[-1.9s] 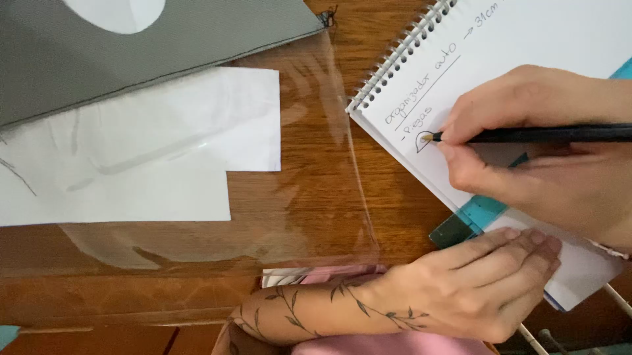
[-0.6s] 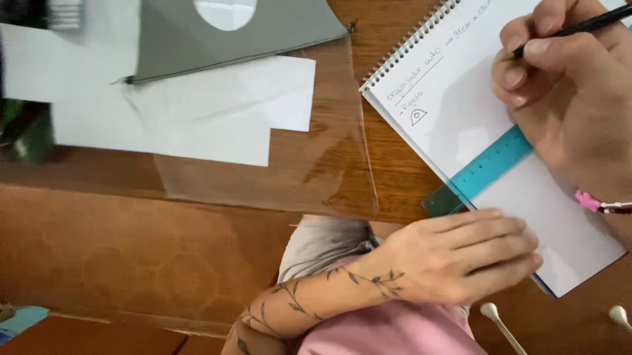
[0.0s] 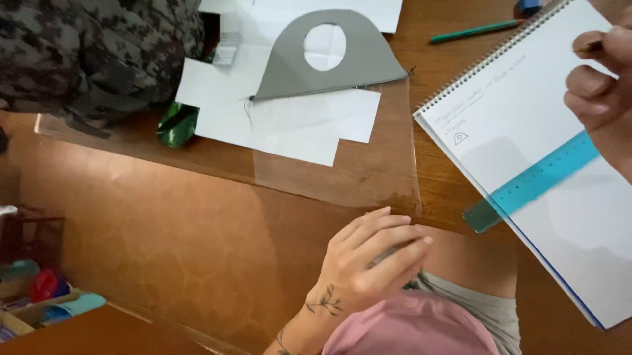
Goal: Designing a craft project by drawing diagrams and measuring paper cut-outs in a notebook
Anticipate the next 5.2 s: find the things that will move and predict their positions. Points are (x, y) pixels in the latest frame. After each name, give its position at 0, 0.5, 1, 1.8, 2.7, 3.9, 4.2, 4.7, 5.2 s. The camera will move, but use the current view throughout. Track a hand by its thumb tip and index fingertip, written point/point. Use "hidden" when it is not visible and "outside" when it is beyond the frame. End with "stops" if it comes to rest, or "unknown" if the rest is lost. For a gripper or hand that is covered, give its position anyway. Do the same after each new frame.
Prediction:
black pencil with white cap: (604, 46) (623, 58) outside hidden hidden (566, 84) (555, 121) (538, 118) (534, 122)
left hand: (425, 246)/(425, 244) (401, 128)/(391, 102) (433, 116)/(423, 66) (420, 119)/(395, 79) (430, 131)/(413, 85) (505, 190)/(519, 169) (507, 182)/(511, 178) (504, 185)/(515, 175) (502, 186)/(516, 175)
right hand: (605, 43)/(599, 7) (628, 36)/(627, 52) (608, 88)/(592, 90) unknown

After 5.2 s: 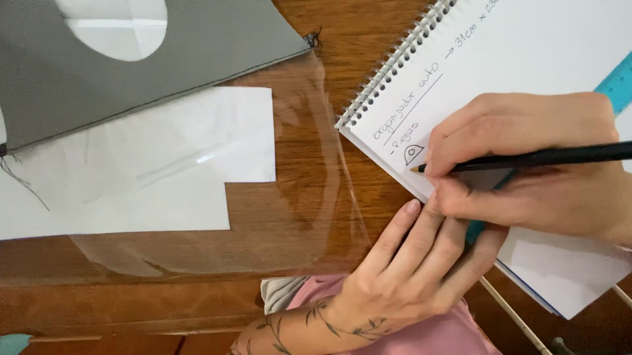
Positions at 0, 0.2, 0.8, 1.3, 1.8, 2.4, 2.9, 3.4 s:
black pencil with white cap: (538, 158) (535, 160) (536, 162) (533, 152) (538, 141) (536, 140) (529, 154) (531, 156)
right hand: (426, 179)/(435, 183) (426, 176)/(435, 182) (428, 178)/(440, 184) (437, 164)/(443, 170) (443, 153)/(453, 166) (435, 163)/(459, 183) (426, 168)/(460, 187) (436, 165)/(451, 181)

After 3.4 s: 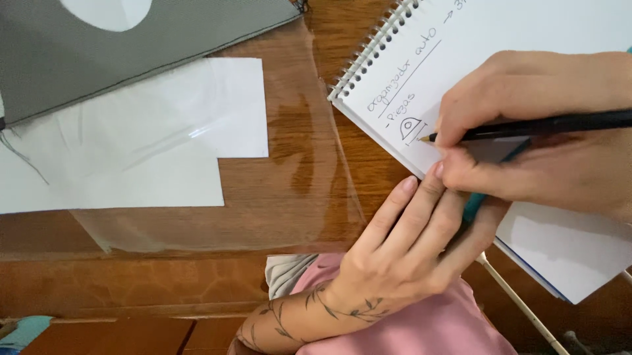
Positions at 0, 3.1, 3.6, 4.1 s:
black pencil with white cap: (538, 125) hidden hidden (552, 72)
left hand: (479, 217)/(498, 197) (498, 214)/(509, 193) (502, 217)/(512, 197) (500, 219)/(510, 202)

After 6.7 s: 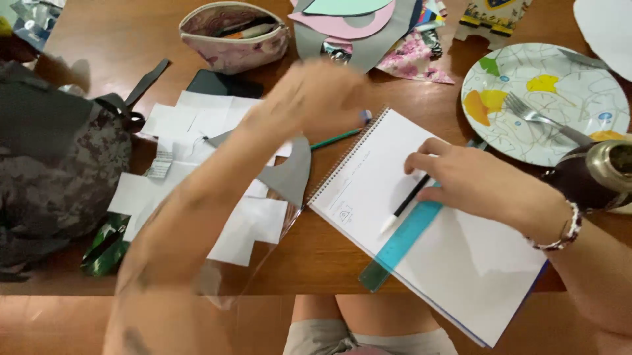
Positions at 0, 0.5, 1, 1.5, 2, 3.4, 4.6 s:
black pencil with white cap: (410, 197) (399, 187) (398, 187) (401, 189) (403, 189) (408, 185) (408, 185)
stack of navy, pink and mint cut-outs: (346, 12) outside outside outside outside (377, 8) (404, 99)
left hand: (357, 118)/(346, 104) (394, 11)/(379, 0) (362, 11)/outside outside outside outside/(359, 7) (414, 20)/(398, 46)
right hand: (421, 196)/(409, 175) (402, 194)/(401, 188) (395, 195)/(398, 188) (402, 195)/(406, 192) (406, 195)/(403, 199) (435, 111)/(449, 85) (432, 122)/(474, 45)

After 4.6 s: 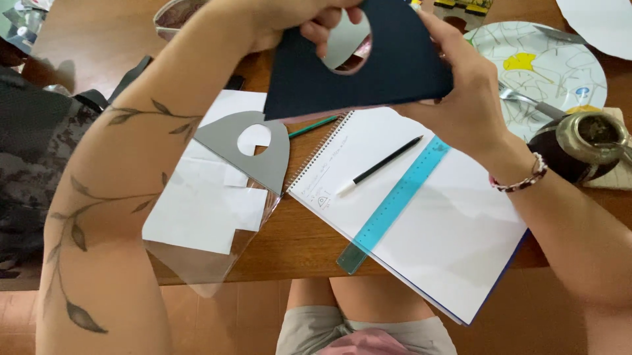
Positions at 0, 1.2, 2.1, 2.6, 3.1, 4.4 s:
navy cut-out with round hole: hidden hidden (414, 79) (408, 91) (390, 68) (246, 158)
stack of navy, pink and mint cut-outs: (360, 74) (364, 61) (352, 77) hidden hidden hidden
left hand: outside/(352, 22) outside/(355, 8) (351, 24)/(347, 31) unknown
right hand: (391, 96)/(418, 14) (393, 105)/(374, 105) (420, 55)/(437, 80) (421, 67)/(466, 10) (399, 98)/(409, 34) (273, 200)/(263, 175)

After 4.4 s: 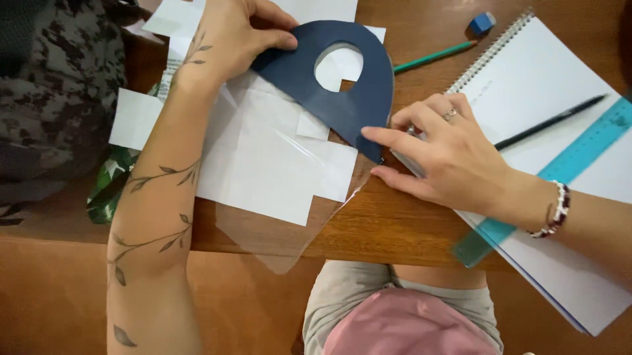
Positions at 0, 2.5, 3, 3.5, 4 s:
translucent blue ruler: (568, 163) (573, 207) (629, 275) (535, 210) (538, 199)
navy cut-out with round hole: (331, 99) (525, 138) (504, 271) (467, 209) (487, 233)
left hand: (296, 42)/(296, 28) (458, 177)/(461, 186) (474, 226)/(473, 238) (443, 190)/(472, 172) (477, 238)/(481, 211)
right hand: (374, 169)/(367, 132) (555, 236)/(537, 211) (623, 287)/(600, 287) (523, 212)/(499, 213) (545, 208)/(505, 166)

